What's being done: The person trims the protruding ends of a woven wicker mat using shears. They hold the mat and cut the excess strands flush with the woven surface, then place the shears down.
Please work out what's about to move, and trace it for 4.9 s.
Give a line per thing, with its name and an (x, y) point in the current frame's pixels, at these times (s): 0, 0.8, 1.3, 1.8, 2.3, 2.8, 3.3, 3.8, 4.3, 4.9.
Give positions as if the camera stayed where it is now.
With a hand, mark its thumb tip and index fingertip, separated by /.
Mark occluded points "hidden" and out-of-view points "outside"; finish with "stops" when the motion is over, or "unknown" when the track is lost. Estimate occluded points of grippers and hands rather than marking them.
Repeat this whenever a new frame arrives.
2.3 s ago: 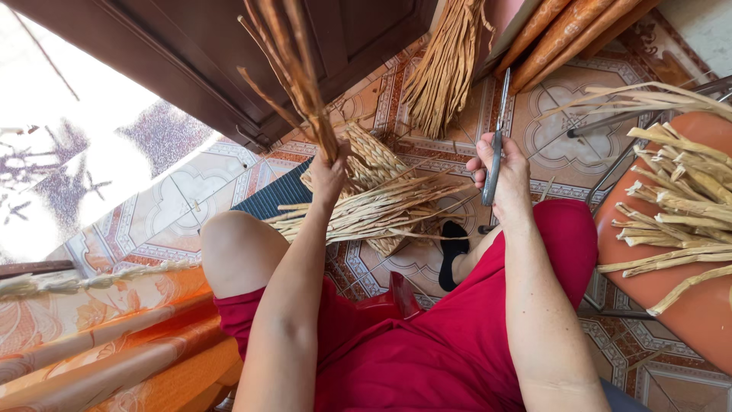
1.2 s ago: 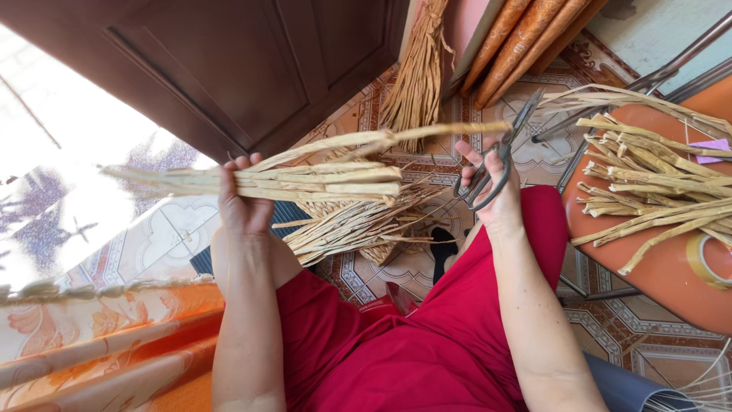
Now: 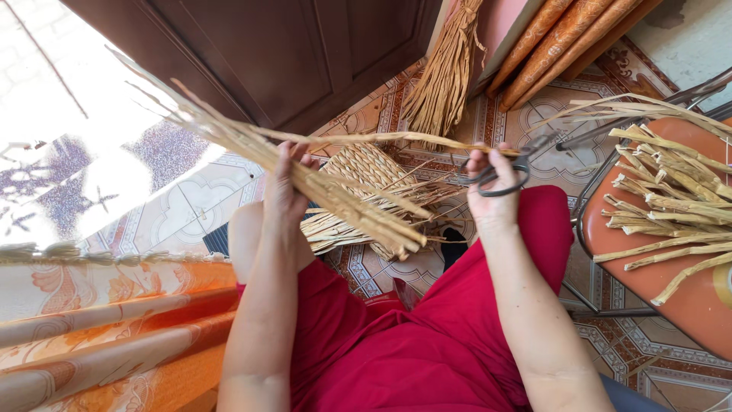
metal shears with grey handles: (517, 164) (488, 171) (452, 160) (476, 160) (479, 177) (482, 178) (483, 185) (490, 184) (487, 184) (478, 181)
bundle of dried straw strands: (300, 174) (289, 165) (271, 142) (362, 104) (385, 134) (392, 146) (398, 157) (401, 167) (398, 171) (397, 178)
left hand: (282, 147)/(287, 142) (253, 144)/(263, 142) (293, 135)/(295, 132) (350, 157)/(349, 157) (359, 175)/(349, 171) (368, 179)/(356, 177) (369, 188)/(358, 183) (374, 193)/(359, 181) stops
right hand: (494, 154)/(501, 149) (469, 162)/(480, 155) (432, 167)/(442, 157) (455, 171)/(469, 153) (456, 189)/(483, 159) (461, 190)/(478, 169) (460, 194)/(483, 170) (465, 192)/(488, 171) (464, 193)/(487, 171) (457, 195)/(477, 175)

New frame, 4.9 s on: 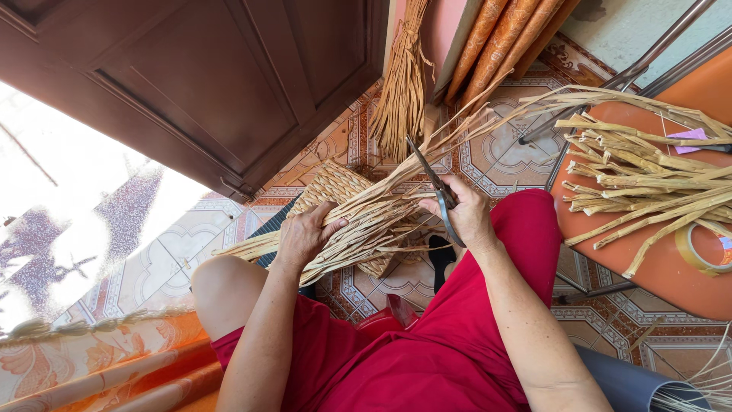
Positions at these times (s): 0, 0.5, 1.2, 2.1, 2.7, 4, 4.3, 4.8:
metal shears with grey handles: (438, 188) (449, 189) (443, 190) (441, 193) (457, 191) (453, 194) stops

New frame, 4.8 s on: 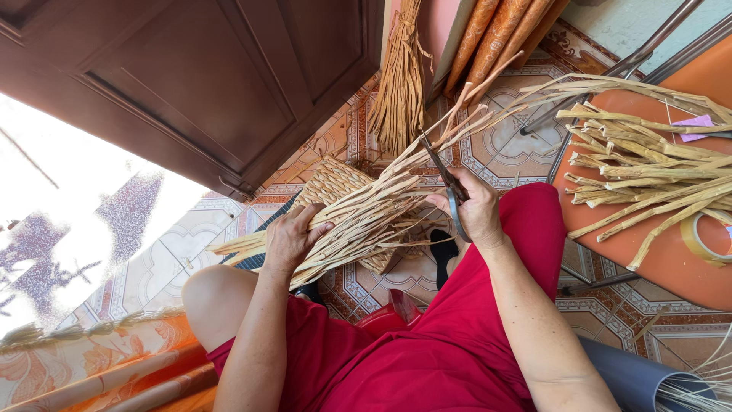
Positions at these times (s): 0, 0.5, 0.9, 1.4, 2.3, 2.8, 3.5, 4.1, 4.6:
metal shears with grey handles: (448, 185) (464, 185) (470, 182) (472, 170) (479, 178) (470, 181) (464, 185) (467, 186) (475, 184)
bundle of dried straw strands: (352, 201) (349, 183) (355, 187) (354, 197) (353, 200) (351, 192) (348, 184) (346, 178) (351, 201)
left hand: (333, 225)/(321, 208) (323, 218)/(312, 215) (325, 220)/(313, 220) (327, 225)/(318, 221) (329, 224)/(321, 228) (325, 220)/(323, 229) (320, 217)/(319, 226) (318, 217)/(315, 223) (325, 226)/(316, 223)
right hand: (427, 199)/(446, 173) (437, 194)/(454, 174) (445, 184)/(458, 162) (447, 180)/(463, 168) (452, 188)/(465, 162) (444, 189)/(458, 165) (441, 195)/(455, 179) (443, 197)/(457, 178) (446, 195)/(465, 172)

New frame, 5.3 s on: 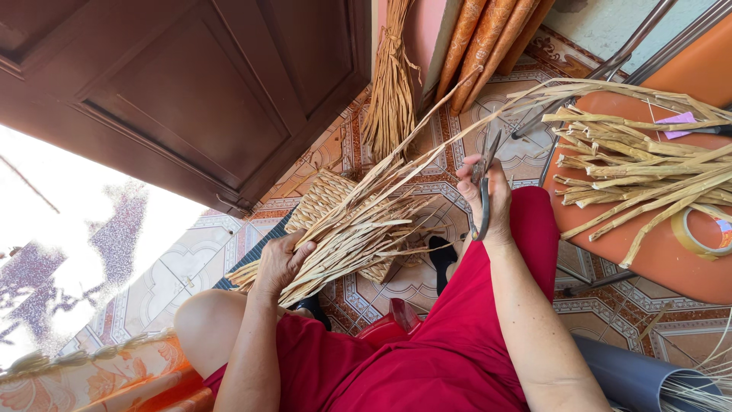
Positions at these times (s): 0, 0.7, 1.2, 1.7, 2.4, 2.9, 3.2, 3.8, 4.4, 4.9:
metal shears with grey handles: (483, 181) (468, 184) (477, 168) (471, 174) (422, 188) (419, 194) (432, 170) (435, 169) (385, 228) (350, 232)
bundle of dried straw strands: (343, 209) (349, 224) (342, 201) (339, 198) (307, 166) (338, 180) (354, 178) (362, 176) (302, 169) (264, 179)
left hand: (315, 241)/(305, 243) (326, 247)/(316, 246) (314, 237)/(320, 242) (312, 233)/(322, 241) (326, 222)/(329, 220) (340, 215)/(355, 225) (351, 227)/(365, 238) (354, 229)/(368, 241) (318, 202)/(335, 213) (291, 200)/(313, 211)
right hand: (458, 182)/(468, 161) (441, 187)/(454, 173) (454, 174)/(459, 169) (447, 180)/(454, 162) (404, 199)/(404, 180) (401, 210)/(403, 186) (407, 191)/(415, 151) (411, 189)/(425, 157) (368, 254)/(372, 216) (336, 265)/(352, 223)

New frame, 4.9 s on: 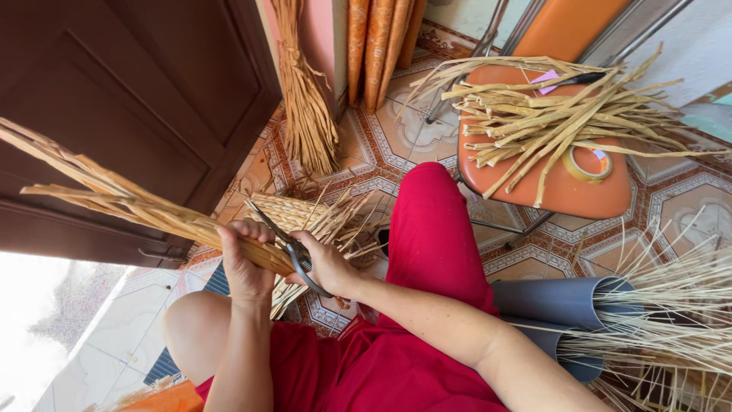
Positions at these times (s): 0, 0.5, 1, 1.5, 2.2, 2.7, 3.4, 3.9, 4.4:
metal shears with grey handles: (292, 248) (406, 214) (596, 142) (547, 118) (572, 137) (540, 147) (370, 119) (359, 134) (351, 133)
bundle of dried straw strands: (189, 223) (388, 153) (590, 123) (558, 107) (494, 103) stops
bundle of dried straw strands: (320, 240) (320, 240) (320, 240) (320, 240) (320, 240) (320, 240) (277, 262) (285, 268) (279, 268)
left hand: (219, 232)/(246, 237) (252, 224)/(256, 194) (230, 237)/(238, 222) (228, 242)/(236, 229) (216, 246)/(223, 235) (194, 259)/(201, 256) (270, 275)/(268, 258) (272, 269)/(273, 268) (275, 273)/(275, 268)
right hand: (287, 283)/(292, 239) (379, 211)/(385, 193) (587, 109)/(584, 111) (548, 100)/(544, 106) (559, 132)/(562, 134) (527, 128)/(526, 135) (366, 125)/(364, 118) (352, 139)/(351, 132) (345, 141)/(345, 134)

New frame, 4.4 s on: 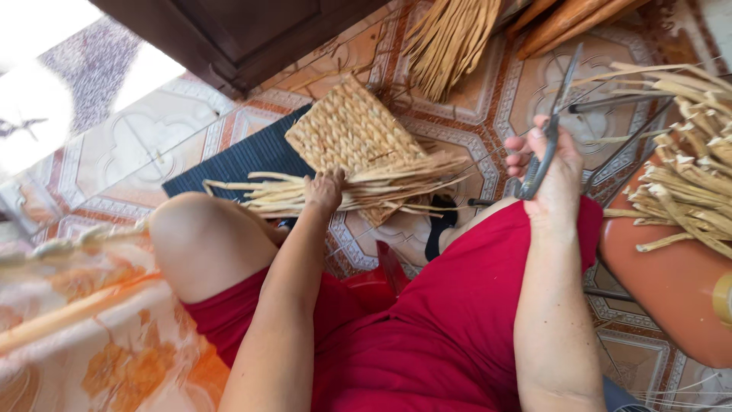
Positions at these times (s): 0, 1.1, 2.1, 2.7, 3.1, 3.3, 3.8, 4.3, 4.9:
metal shears with grey handles: (550, 128) (550, 134) (553, 147) (557, 154) (553, 156) (545, 158) (553, 238) (509, 210) (510, 207)
bundle of dried straw strands: (349, 189) (235, 80) (226, 64) (267, 163) (351, 97) (385, 107) (391, 110) (396, 115) (401, 125)
left hand: (337, 183)/(340, 176) (268, 91)/(281, 80) (317, 99)/(325, 102) (184, 125)/(207, 128) (345, 156)/(345, 146) (356, 159)/(359, 157) (358, 157)/(357, 166) (357, 161)/(348, 164) (363, 168)/(351, 177)
right hand: (537, 133)/(539, 121) (537, 135)/(540, 123) (540, 148)/(542, 138) (544, 157)/(545, 142) (539, 160)/(545, 142) (527, 173)/(543, 147) (521, 244)/(561, 203) (492, 233)/(501, 190) (484, 232)/(510, 192)

